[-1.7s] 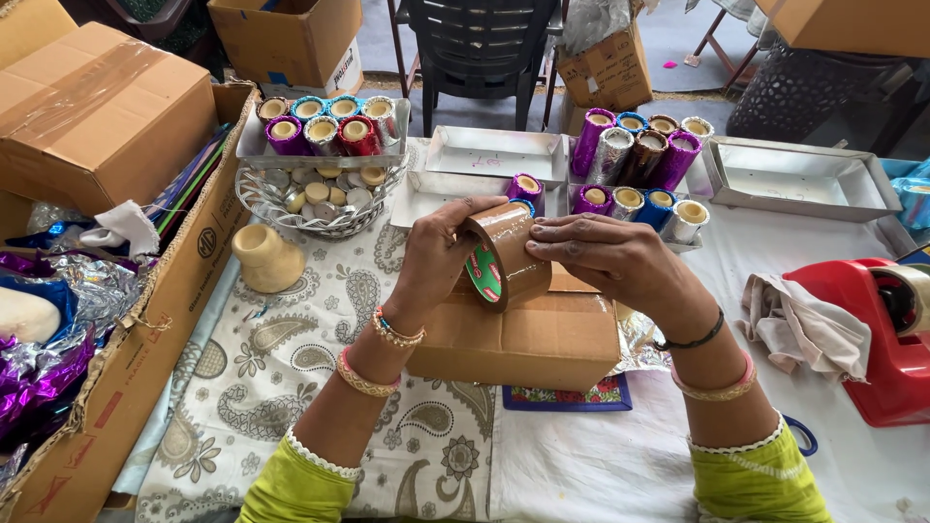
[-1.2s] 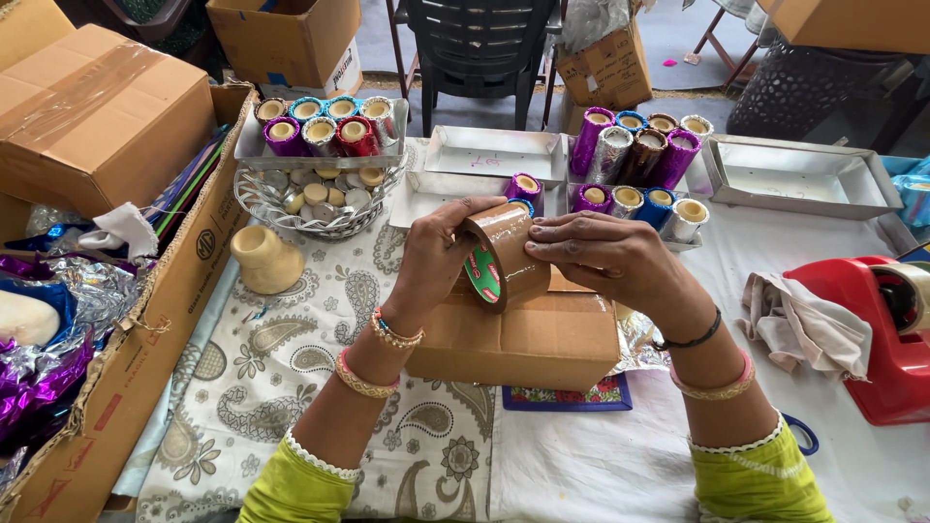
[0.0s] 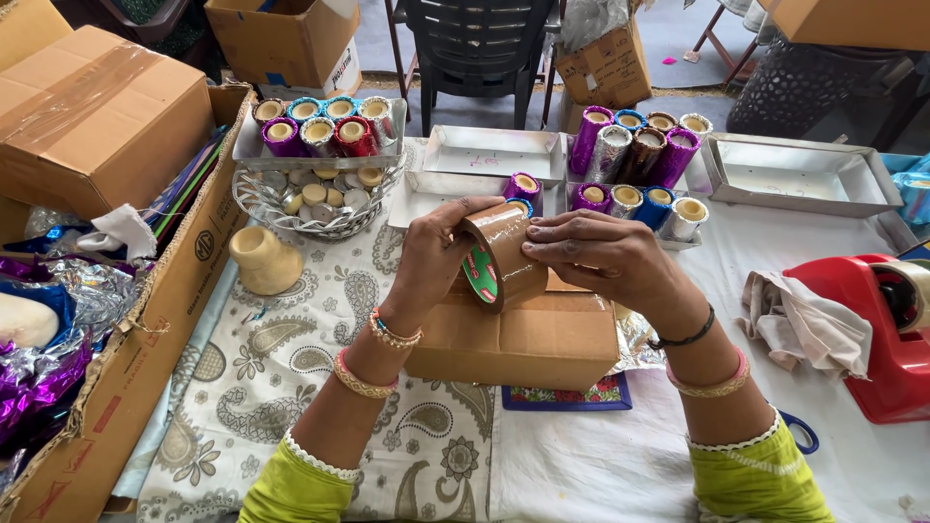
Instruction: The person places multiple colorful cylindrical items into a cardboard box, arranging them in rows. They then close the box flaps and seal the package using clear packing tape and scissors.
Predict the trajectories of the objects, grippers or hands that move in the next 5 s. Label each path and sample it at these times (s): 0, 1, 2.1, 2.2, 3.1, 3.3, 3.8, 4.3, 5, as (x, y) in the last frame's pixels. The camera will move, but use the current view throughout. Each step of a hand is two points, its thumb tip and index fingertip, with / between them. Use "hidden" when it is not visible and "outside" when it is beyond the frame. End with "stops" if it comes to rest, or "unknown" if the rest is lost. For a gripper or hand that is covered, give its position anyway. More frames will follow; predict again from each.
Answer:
right hand: (551, 266)/(527, 243) (537, 275)/(523, 247) (530, 277)/(524, 249) (533, 275)/(527, 248) (527, 272)/(527, 251) (518, 280)/(525, 249) (524, 277)/(523, 250) (533, 274)/(522, 246) (533, 264)/(525, 244)

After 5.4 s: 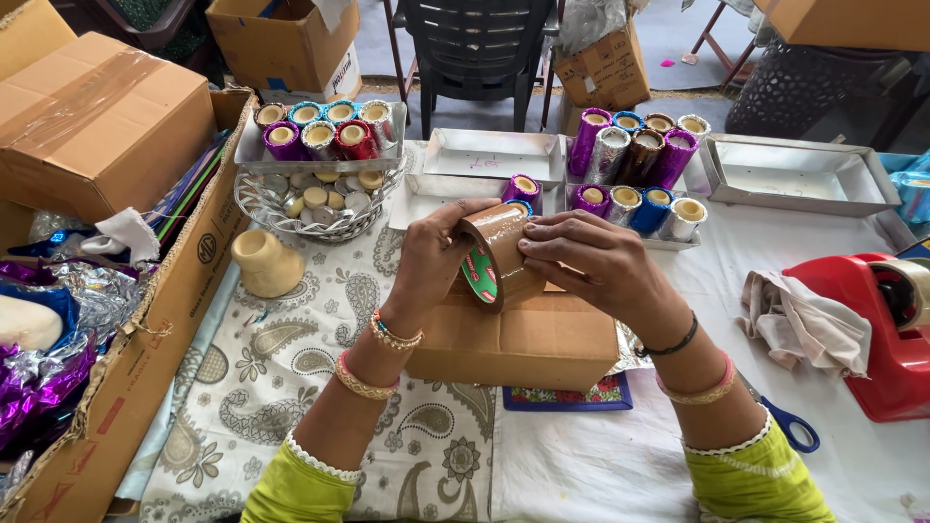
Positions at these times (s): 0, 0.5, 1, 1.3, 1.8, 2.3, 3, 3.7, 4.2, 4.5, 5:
right hand: (532, 269)/(523, 246) (541, 263)/(535, 248) (553, 250)/(539, 234) (561, 266)/(531, 236) (556, 265)/(535, 241) (553, 265)/(540, 245) (553, 264)/(538, 243) (549, 259)/(539, 242) (543, 257)/(539, 249) (548, 252)/(540, 236) (530, 256)/(537, 245)

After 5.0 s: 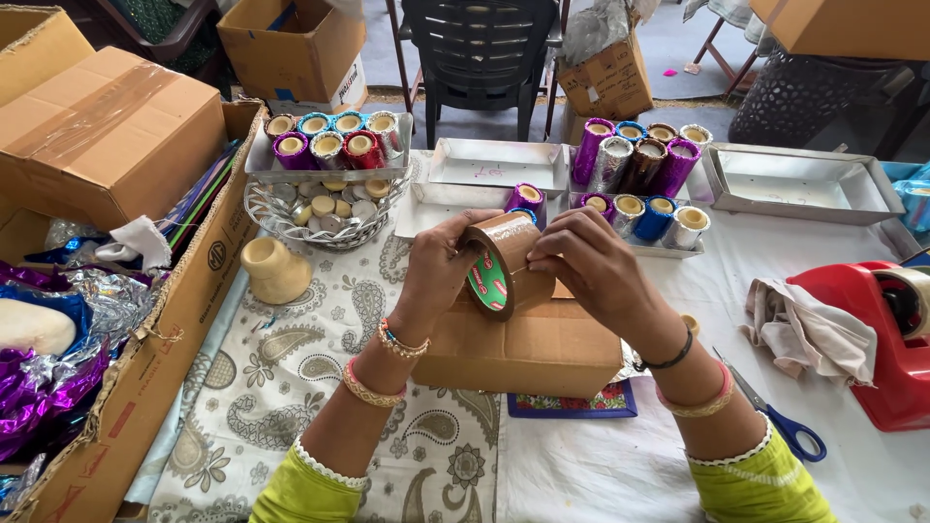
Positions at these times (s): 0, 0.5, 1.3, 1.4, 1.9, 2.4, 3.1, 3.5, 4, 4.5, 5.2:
brown packing tape roll: (509, 266) (509, 265) (511, 270) (514, 272) (521, 252) (552, 239) (587, 255) (590, 265) (585, 274) (586, 285) (579, 290)
left hand: (485, 250)/(498, 214) (489, 246)/(499, 214) (497, 243)/(504, 218) (500, 244)/(501, 215) (508, 222)/(522, 200) (537, 218)/(544, 194) (559, 256)/(573, 203) (580, 269)/(590, 225) (574, 274)/(608, 235) (585, 290)/(625, 249) (596, 297)/(639, 255)
right hand: (533, 263)/(539, 253) (533, 273)/(527, 249) (550, 259)/(547, 239) (554, 256)/(554, 246) (593, 222)/(573, 217) (603, 222)/(605, 215) (662, 260)/(664, 254) (662, 296)/(661, 290) (661, 313)/(659, 305) (659, 318)/(658, 313) (626, 334)/(626, 326)

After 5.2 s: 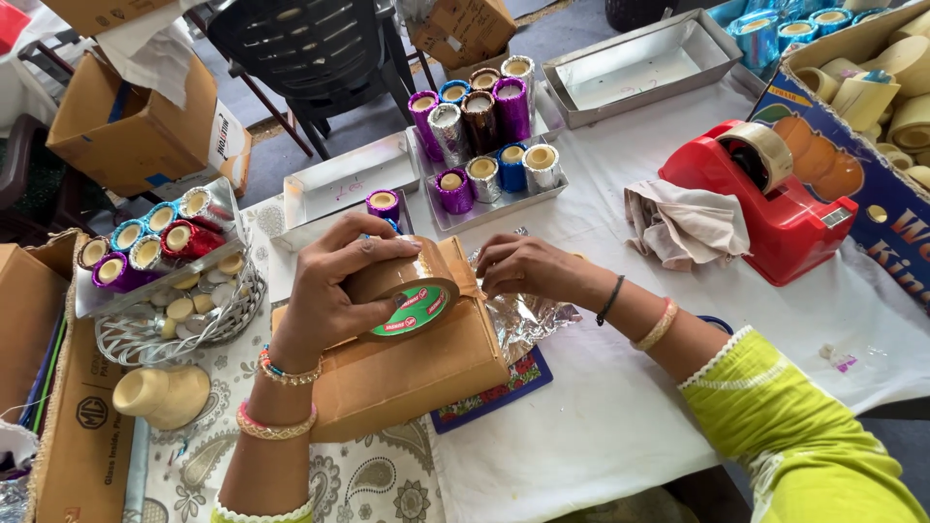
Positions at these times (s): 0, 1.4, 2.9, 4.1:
brown packing tape roll: (403, 289) (396, 288) (356, 329) (292, 379)
left hand: (398, 301)/(412, 245) (399, 305)/(390, 248) (371, 328)/(371, 281) (302, 376)/(319, 334)
right hand: (492, 300)/(488, 292) (456, 296)/(456, 284) (429, 316)/(406, 312) (423, 316)/(381, 313)

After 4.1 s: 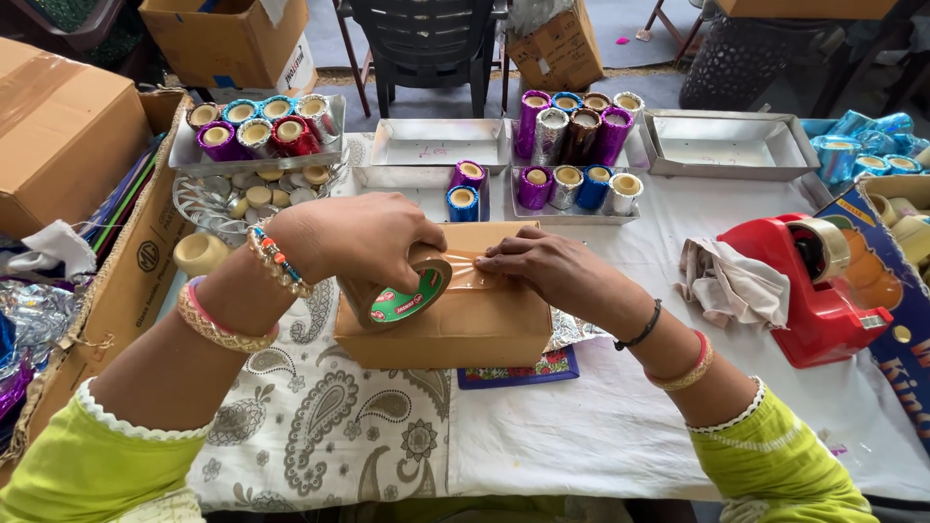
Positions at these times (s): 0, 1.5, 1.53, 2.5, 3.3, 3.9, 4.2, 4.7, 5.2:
brown packing tape roll: (395, 288) (349, 275) (348, 275) (298, 269) (278, 288) (299, 239) (301, 230) (277, 244) (277, 298)
left hand: (410, 287)/(426, 259) (356, 272)/(391, 236) (356, 272)/(390, 236) (311, 263)/(345, 233) (306, 300)/(333, 259) (310, 253)/(346, 215) (308, 238)/(346, 206) (299, 264)/(320, 223) (306, 304)/(320, 277)
right hand: (514, 277)/(478, 262) (458, 271)/(443, 256) (459, 271)/(442, 258) (465, 278)/(426, 262) (458, 269)/(436, 240) (493, 248)/(487, 229) (507, 243)/(493, 236) (499, 247)/(486, 238) (494, 265)/(459, 249)

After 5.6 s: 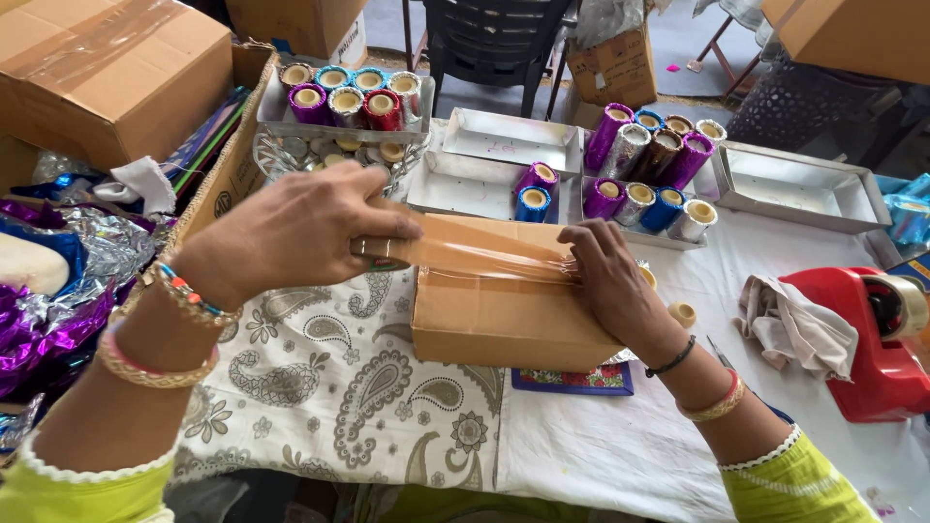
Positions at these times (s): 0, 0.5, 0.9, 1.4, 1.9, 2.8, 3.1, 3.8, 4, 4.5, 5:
brown packing tape roll: (371, 247) (457, 171) (415, 177) (352, 255) (353, 274) (374, 275) (368, 279) (376, 278) (369, 283) (358, 285) (365, 300)
left hand: (398, 270)/(421, 236) (456, 187)/(479, 174) (442, 173)/(451, 166) (389, 268)/(402, 237) (373, 283)/(401, 256) (385, 283)/(405, 252) (365, 287)/(393, 252) (411, 236)/(403, 234) (411, 231)/(406, 228) (412, 237)/(397, 243) (410, 247)/(404, 254)
right hand: (580, 265)/(563, 238) (586, 261)/(594, 232) (599, 243)/(598, 233) (577, 258)/(559, 245) (563, 257)/(554, 247) (565, 259)/(553, 247) (576, 256)/(571, 240) (527, 278)/(541, 262) (529, 280)/(532, 270) (585, 249)/(580, 239) (590, 309)/(582, 288)

